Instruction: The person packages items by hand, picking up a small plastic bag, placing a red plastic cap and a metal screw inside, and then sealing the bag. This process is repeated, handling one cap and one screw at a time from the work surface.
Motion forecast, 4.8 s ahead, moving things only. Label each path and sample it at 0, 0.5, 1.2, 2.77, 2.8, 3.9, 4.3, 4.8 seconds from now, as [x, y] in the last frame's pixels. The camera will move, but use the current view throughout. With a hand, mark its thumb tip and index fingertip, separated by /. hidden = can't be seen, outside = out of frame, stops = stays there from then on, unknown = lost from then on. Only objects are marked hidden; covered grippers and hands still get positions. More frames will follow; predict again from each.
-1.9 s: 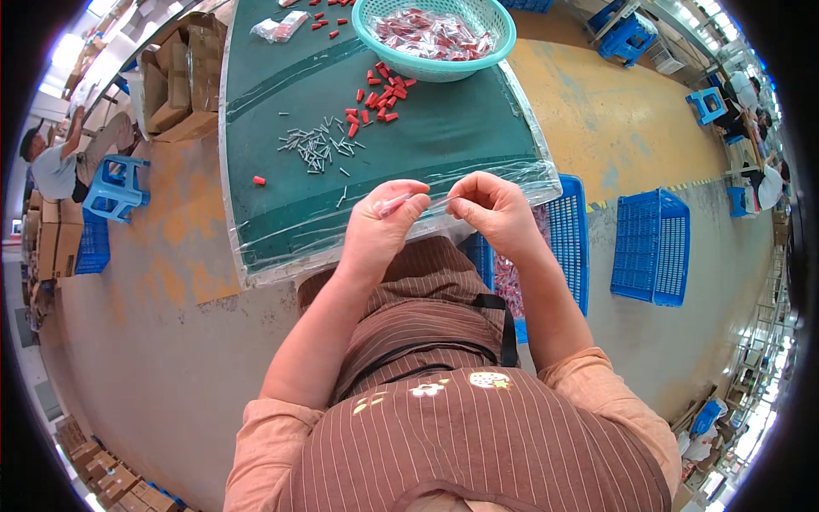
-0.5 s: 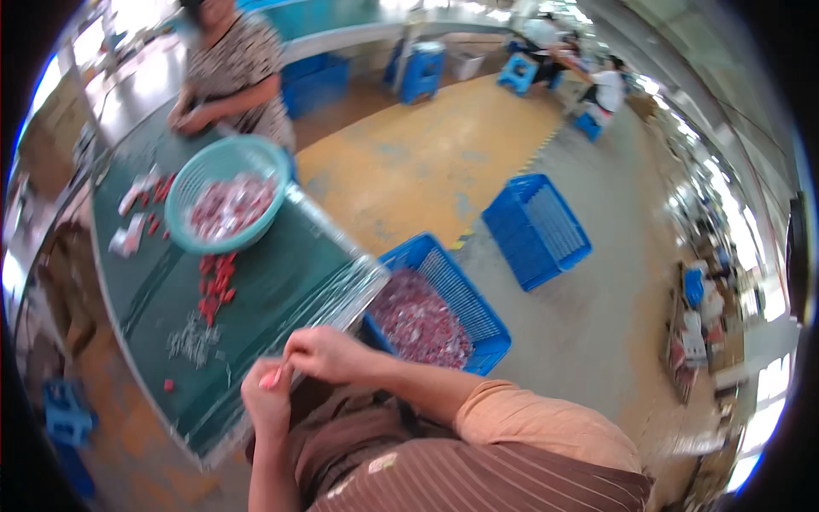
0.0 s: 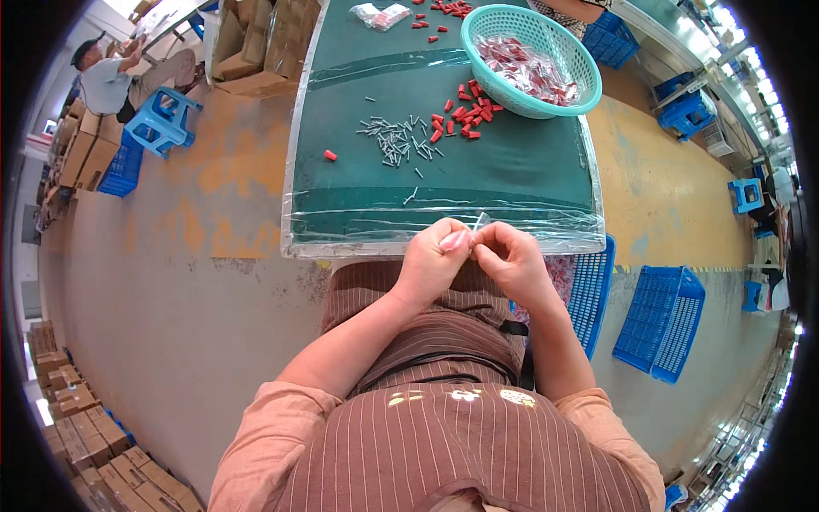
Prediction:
stack of small zip bags: [452, 239] [383, 214] [375, 206] [410, 193] [410, 192] [414, 183] [436, 190] [373, 131]
small clear zip bag: [479, 224] [413, 199] [410, 201] [424, 193] [423, 191] [438, 194] [450, 201] [404, 136]
small metal screw: hidden hidden [435, 152] hidden hidden [458, 203] hidden hidden
left hand: [470, 236]/[467, 240] [402, 211]/[401, 213] [394, 208]/[391, 208] [429, 197]/[425, 202] [431, 197]/[428, 202] [430, 195]/[426, 197] [442, 200]/[438, 202] [398, 138]/[390, 141]
right hand: [477, 250]/[474, 246] [437, 153]/[444, 146] [441, 159]/[445, 155] [427, 196]/[431, 190] [429, 196]/[432, 190] [468, 208]/[469, 204] [465, 199]/[460, 188] [474, 144]/[478, 138]

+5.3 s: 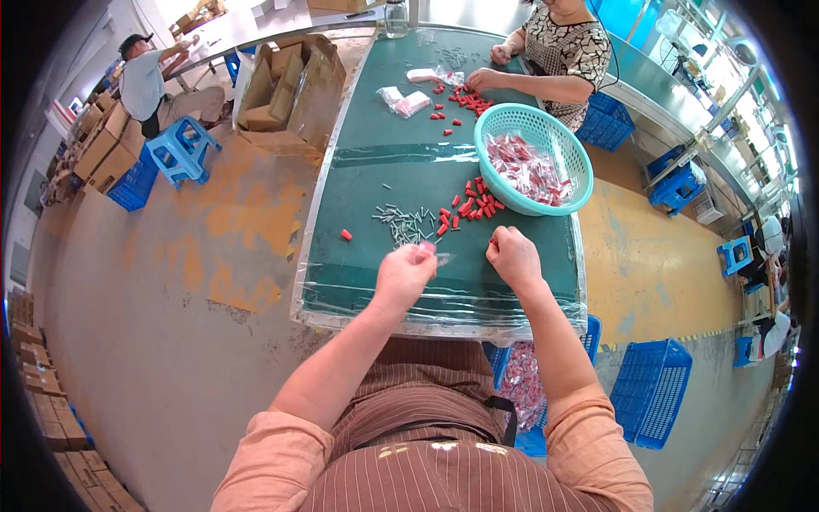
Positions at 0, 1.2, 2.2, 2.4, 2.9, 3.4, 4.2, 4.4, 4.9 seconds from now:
stack of small zip bags: [424, 251] [450, 268] [456, 284] [456, 288] [449, 279] [448, 283] [461, 294] [459, 306] [471, 321]
small clear zip bag: [443, 260] [465, 288] [477, 295] [476, 296] [477, 285] [483, 286] [495, 306] [580, 340] hidden
red plastic cap: hidden [468, 280] [477, 303] [474, 304] [478, 289] [485, 297] [496, 309] [581, 343] hidden
left hand: [433, 258]/[433, 262] [464, 280]/[462, 280] [478, 291]/[474, 293] [473, 293]/[471, 294] [473, 285]/[469, 285] [476, 282]/[475, 283] [488, 300]/[487, 300] [478, 289]/[491, 295] [484, 289]/[503, 295]
right hand: [494, 247]/[500, 245] [473, 289]/[473, 277] [481, 294]/[483, 290] [482, 295]/[484, 293] [487, 288]/[486, 287] [493, 291]/[494, 291] [513, 306]/[513, 305] [592, 337]/[590, 334] [486, 321]/[492, 314]

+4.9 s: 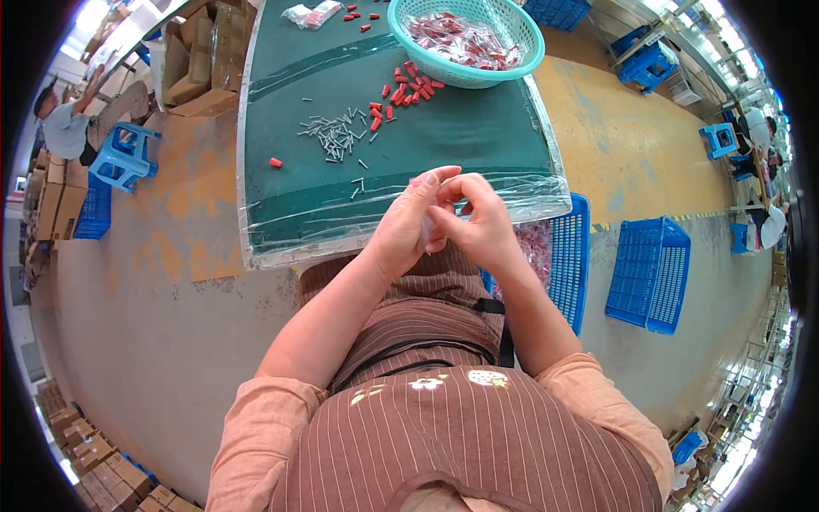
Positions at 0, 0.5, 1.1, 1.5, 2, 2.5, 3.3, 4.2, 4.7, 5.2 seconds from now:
stack of small zip bags: [424, 211] [412, 206] [387, 212] [379, 203] [393, 221] [405, 218] [296, 228] [303, 226] stops
small clear zip bag: hidden [436, 189] [424, 210] [418, 206] [418, 221] [438, 201] [324, 204] [329, 209] stops
left hand: [427, 171]/[456, 175] [418, 180]/[437, 183] [410, 210]/[411, 212] [407, 207]/[404, 210] [417, 220]/[408, 223] [425, 214]/[418, 219] [315, 217]/[313, 222] [323, 219]/[320, 223] stops
right hand: [441, 207]/[447, 198] [445, 198]/[444, 197] [431, 214]/[435, 210] [442, 198]/[451, 193] [428, 217]/[431, 212] [442, 223]/[439, 220] [382, 134]/[379, 133] [376, 162]/[378, 158] [377, 169]/[376, 158] [370, 182]/[369, 175]

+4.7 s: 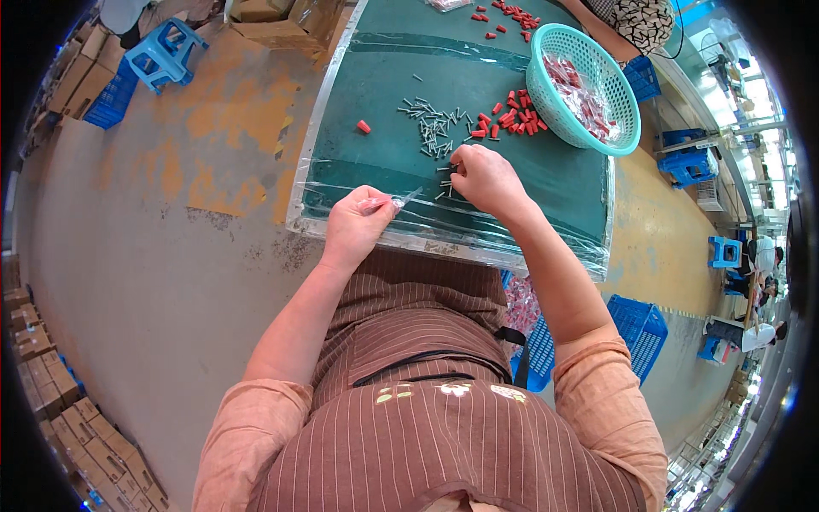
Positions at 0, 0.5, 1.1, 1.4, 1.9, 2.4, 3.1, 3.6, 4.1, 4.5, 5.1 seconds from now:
stack of small zip bags: [371, 205] [374, 203] [379, 200] [369, 198] [427, 169] [478, 187] [470, 162] [443, 161] [425, 151] [439, 155] [444, 163]
small clear zip bag: [407, 198] [408, 196] [406, 192] [400, 192] [449, 178] [489, 186] [491, 183] [459, 177] [457, 171] [469, 172] [461, 171]
small metal screw: hidden hidden [458, 189] [457, 181] [456, 166] hidden hidden hidden hidden hidden hidden
left hand: [396, 206]/[390, 207] [393, 205]/[389, 207] [394, 203]/[390, 205] [391, 200]/[385, 201] [442, 175]/[429, 179] [486, 189]/[476, 192] [483, 187]/[478, 188] [450, 166]/[434, 170] [442, 165]/[438, 167] [458, 169]/[451, 170] [454, 173]/[447, 173]
right hand: [461, 178]/[461, 167] [450, 188]/[450, 181] [471, 187]/[473, 186] [459, 193]/[462, 190] [459, 194]/[462, 191] [500, 199]/[503, 196] [499, 195]/[495, 193] [503, 181]/[499, 176] [483, 140]/[480, 132] [492, 150]/[491, 147] [502, 157]/[498, 151]

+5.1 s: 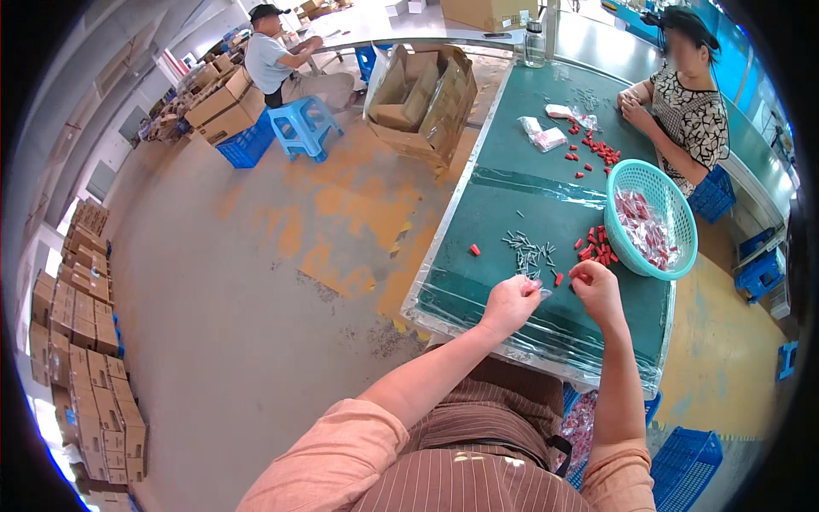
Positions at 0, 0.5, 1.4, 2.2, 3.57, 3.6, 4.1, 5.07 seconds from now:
stack of small zip bags: [531, 285] [557, 311] [548, 304] [560, 310] [543, 325] [543, 324] [533, 317] [556, 330]
small clear zip bag: [544, 293] [568, 312] [563, 312] [570, 325] [565, 337] [564, 337] [563, 332] [594, 370]
red plastic cap: [572, 274] [570, 286] [565, 311] hidden [563, 343] [563, 345] [562, 334] [595, 371]
left hand: [538, 294]/[533, 294] [558, 310]/[553, 310] [557, 311]/[554, 312] [572, 320]/[569, 319] [560, 335]/[555, 338] [559, 334]/[555, 336] [555, 327]/[554, 325] [573, 336]/[573, 334]
right hand: [577, 283]/[575, 278] [566, 313]/[567, 311] [573, 311]/[572, 316] [575, 339]/[575, 331] [576, 333]/[573, 331] [576, 333]/[573, 331] [572, 336]/[571, 336] [608, 369]/[608, 370]

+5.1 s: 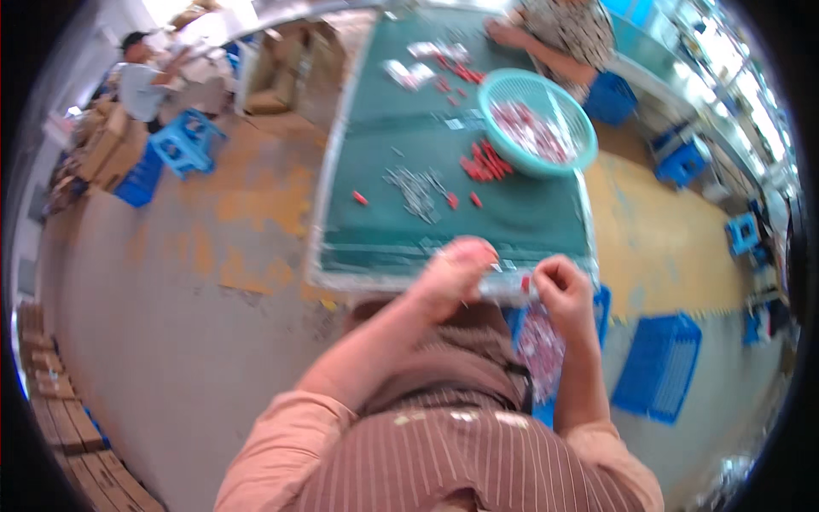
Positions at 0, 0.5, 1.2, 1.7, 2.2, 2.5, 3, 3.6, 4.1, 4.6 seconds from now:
stack of small zip bags: [471, 253] [484, 273] [467, 258] [455, 246] [450, 251] [465, 276] [445, 275] [433, 269] [389, 262] [380, 262]
small clear zip bag: hidden hidden [489, 254] [487, 255] [488, 253] [481, 270] [469, 269] [461, 259] [410, 247] [409, 247]
left hand: [491, 254]/[491, 253] [490, 245]/[510, 249] [482, 252]/[485, 257] [477, 248]/[480, 251] [478, 261]/[474, 263] [479, 276]/[473, 275] [472, 277]/[467, 280] [453, 266]/[452, 269] [404, 257]/[405, 262] [397, 259]/[398, 260]
right hand: [539, 278]/[540, 279] [505, 278]/[509, 268] [496, 255]/[496, 259] [496, 252]/[494, 253] [502, 252]/[507, 242] [487, 271]/[489, 269] [478, 273]/[476, 271] [462, 275]/[458, 271] [441, 248]/[441, 242] [440, 218]/[443, 218]

